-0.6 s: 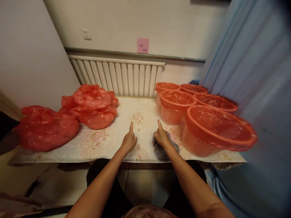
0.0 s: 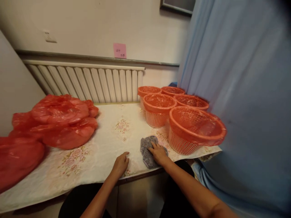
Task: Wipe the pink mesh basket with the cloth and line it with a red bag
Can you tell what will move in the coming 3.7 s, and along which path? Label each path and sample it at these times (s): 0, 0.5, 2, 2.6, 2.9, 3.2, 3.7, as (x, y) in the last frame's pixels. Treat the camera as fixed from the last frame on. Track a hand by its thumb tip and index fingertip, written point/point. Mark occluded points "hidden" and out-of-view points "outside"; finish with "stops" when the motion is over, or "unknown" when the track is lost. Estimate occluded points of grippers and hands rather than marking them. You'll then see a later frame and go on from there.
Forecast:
pink mesh basket: (191, 132) (191, 132) (124, 143) (121, 144) (121, 144) (118, 145) (108, 166)
empty red plastic bag: (196, 123) (196, 123) (127, 131) (125, 131) (128, 131) (128, 131) (126, 128)
left hand: (126, 158)/(129, 153) (128, 163)/(131, 159) (101, 147)/(98, 154) (93, 147)/(89, 152) (103, 132)/(99, 136) (105, 129)/(100, 131) (108, 131)/(109, 128)
right hand: (153, 153)/(149, 150) (180, 142)/(178, 133) (126, 158)/(133, 154) (125, 160)/(128, 151) (126, 160)/(129, 151) (125, 154)/(129, 153) (137, 133)/(138, 135)

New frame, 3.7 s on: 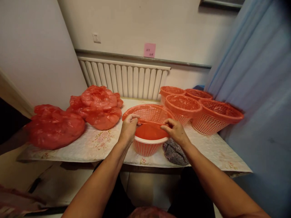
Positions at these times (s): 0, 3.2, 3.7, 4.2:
empty red plastic bag: (149, 121) (147, 112) (151, 101) (150, 103)
left hand: (139, 119)/(139, 117) (139, 109)/(139, 106) (159, 118)/(160, 113) (162, 116)/(156, 98)

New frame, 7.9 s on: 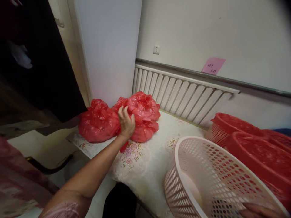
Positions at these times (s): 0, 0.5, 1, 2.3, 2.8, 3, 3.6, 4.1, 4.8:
pink mesh basket: hidden hidden (256, 217) outside hidden hidden hidden hidden hidden
filled red plastic bag: (143, 107) (147, 108) (172, 104) (237, 179) (226, 177) (213, 172) (216, 184) (232, 182) (248, 195)
left hand: (132, 116)/(127, 107) (151, 104)/(149, 104) (169, 79)/(172, 77) (229, 161)/(247, 162) (223, 161)/(231, 161) (238, 184)/(236, 180) (233, 180)/(226, 183) (190, 122)/(195, 122) (204, 134)/(206, 126)

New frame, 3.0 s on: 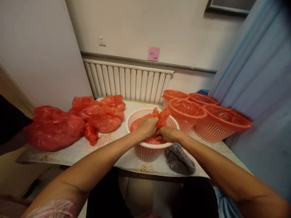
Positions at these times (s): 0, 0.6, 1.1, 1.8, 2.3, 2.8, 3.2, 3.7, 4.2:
filled red plastic bag: (150, 127) (153, 133) (154, 127) (155, 128) (154, 131) (154, 133) (152, 137) stops
left hand: (155, 126)/(156, 125) (156, 126)/(154, 129) (126, 102)/(128, 101) (126, 106)/(127, 101) unknown
right hand: (160, 139)/(158, 142) (165, 127)/(163, 126) (191, 130)/(191, 131) (185, 134)/(183, 123) (161, 130)/(164, 133) (164, 153)/(164, 155) (166, 162)/(165, 161) (183, 150)/(176, 147) (160, 127)/(161, 121)

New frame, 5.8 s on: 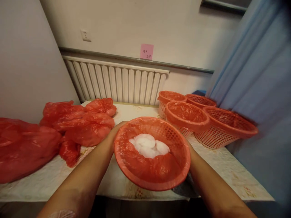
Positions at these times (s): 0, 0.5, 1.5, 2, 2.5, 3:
pink mesh basket: (152, 156) (153, 157) (129, 110) (113, 112) stops
filled red plastic bag: (152, 151) (154, 151) (130, 102) (119, 105) stops
small filled red plastic bag: (101, 107) (101, 107) (101, 107) (101, 107) (107, 101) (113, 94)

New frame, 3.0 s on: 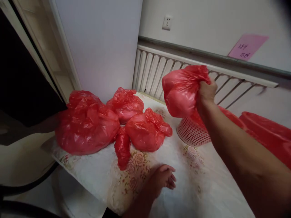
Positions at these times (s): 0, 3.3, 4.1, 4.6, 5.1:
pink mesh basket: (200, 128) (150, 93) (154, 91) stops
filled red plastic bag: (227, 119) (152, 84) (158, 82) stops
small filled red plastic bag: (184, 92) (159, 174) stops
right hand: (201, 80)/(199, 77) (155, 92)/(154, 91) (227, 154)/(219, 144) outside unknown

